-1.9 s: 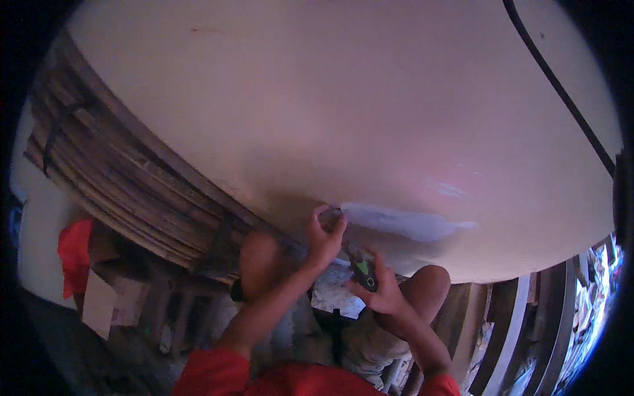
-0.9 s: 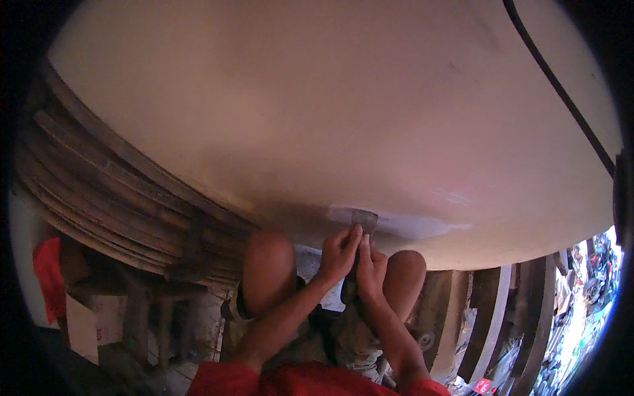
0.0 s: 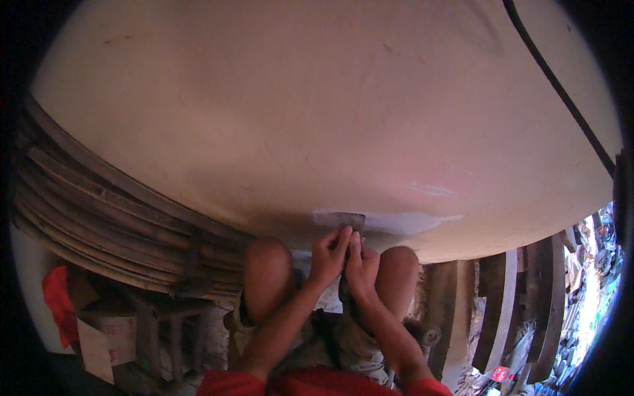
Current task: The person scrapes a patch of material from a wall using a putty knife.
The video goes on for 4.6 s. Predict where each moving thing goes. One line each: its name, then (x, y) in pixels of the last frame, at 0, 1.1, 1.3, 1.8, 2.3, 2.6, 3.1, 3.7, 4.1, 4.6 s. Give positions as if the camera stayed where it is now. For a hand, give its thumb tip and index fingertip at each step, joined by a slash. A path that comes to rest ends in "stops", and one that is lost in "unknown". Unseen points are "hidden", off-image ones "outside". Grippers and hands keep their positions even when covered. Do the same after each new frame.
right hand: (356, 236)/(346, 248) (351, 233)/(350, 239) (352, 231)/(351, 237) (353, 230)/(350, 236) (350, 236)/(350, 242) (350, 236)/(350, 244) (352, 233)/(351, 240) (353, 228)/(345, 242) (354, 231)/(346, 240) (352, 227)/(351, 234)

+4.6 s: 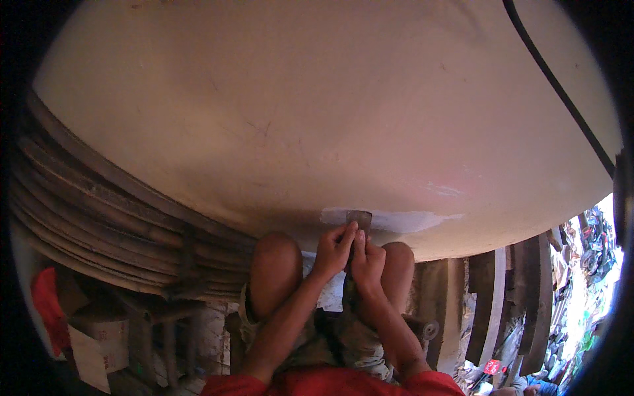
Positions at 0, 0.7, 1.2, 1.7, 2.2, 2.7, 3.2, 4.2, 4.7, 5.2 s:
putty knife with green and black handle: (357, 237) (354, 237) (355, 235) (354, 238) (354, 239) (353, 238) (353, 240) (343, 238) (354, 236) (346, 236)
left hand: (356, 225)/(358, 233) (353, 226)/(354, 236) (352, 223)/(355, 233) (353, 227)/(356, 236) (352, 229)/(354, 238) (352, 227)/(354, 235) (350, 229)/(351, 236) (339, 228)/(341, 234) (351, 225)/(354, 234) (344, 225)/(346, 230)
right hand: (360, 234)/(357, 240) (357, 234)/(352, 244) (356, 233)/(353, 244) (358, 236)/(354, 244) (357, 237)/(351, 248) (358, 235)/(349, 251) (354, 238)/(348, 249) (344, 234)/(337, 254) (357, 232)/(348, 248) (349, 233)/(341, 251)

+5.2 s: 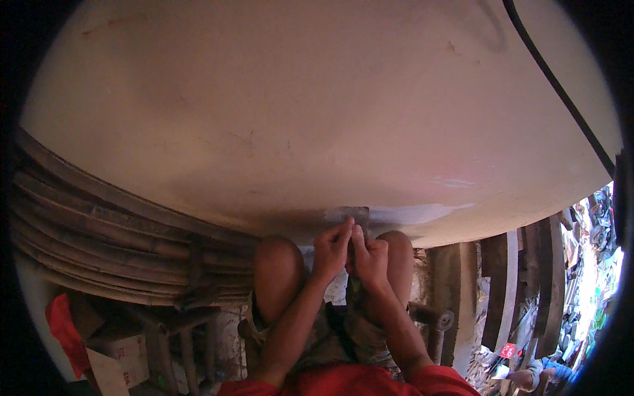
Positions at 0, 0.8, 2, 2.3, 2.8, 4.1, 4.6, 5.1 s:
putty knife with green and black handle: (354, 233) (364, 229) (364, 227) (356, 228) (366, 228) (392, 229) (400, 229) (406, 228)
left hand: (350, 222)/(353, 226) (361, 219)/(365, 229) (360, 216)/(362, 225) (354, 218)/(356, 229) (365, 217)/(367, 228) (393, 215)/(394, 233) (398, 219)/(399, 228) (401, 228)/(400, 238)
right hand: (356, 230)/(349, 247) (366, 226)/(360, 244) (365, 228)/(357, 239) (361, 226)/(353, 244) (369, 228)/(363, 240) (397, 226)/(384, 242) (407, 223)/(395, 230) (409, 222)/(405, 225)

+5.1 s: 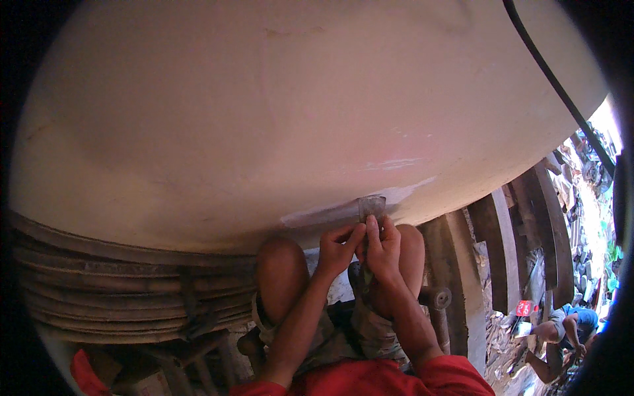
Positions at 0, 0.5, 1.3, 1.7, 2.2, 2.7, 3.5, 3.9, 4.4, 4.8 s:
putty knife with green and black handle: (369, 226) (357, 228) (310, 236) (324, 233) (321, 235) (319, 236) (320, 232) (331, 232) (322, 234) (321, 232)
left hand: (363, 226)/(366, 236) (351, 229)/(354, 231) (299, 228)/(306, 232) (314, 225)/(322, 232) (311, 229)/(312, 225) (309, 228)/(311, 226) (311, 224)/(314, 223) (323, 229)/(324, 226) (312, 226)/(312, 223) (312, 225)/(312, 221)
right hand: (370, 219)/(367, 223) (358, 221)/(356, 226) (308, 231)/(310, 226) (324, 228)/(325, 223) (319, 229)/(317, 227) (315, 230)/(320, 224) (318, 226)/(326, 218) (329, 229)/(335, 227) (318, 228)/(323, 226) (318, 226)/(323, 224)

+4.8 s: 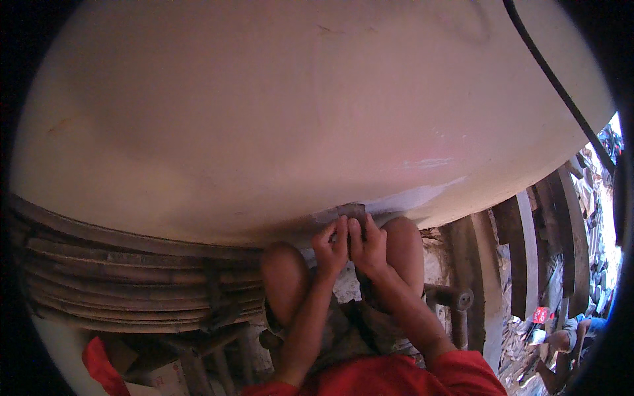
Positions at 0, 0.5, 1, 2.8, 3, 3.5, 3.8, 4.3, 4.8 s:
putty knife with green and black handle: (354, 229) (354, 229) (346, 228) (334, 231) stops
left hand: (345, 221)/(344, 217) (345, 221)/(346, 218) (337, 222)/(339, 218) (326, 223)/(327, 220) (327, 222)/(328, 220) (326, 221)/(328, 219) (324, 223)/(325, 219) stops
right hand: (351, 223)/(356, 220) (351, 224)/(355, 222) (343, 224)/(350, 220) (333, 224)/(335, 223) stops

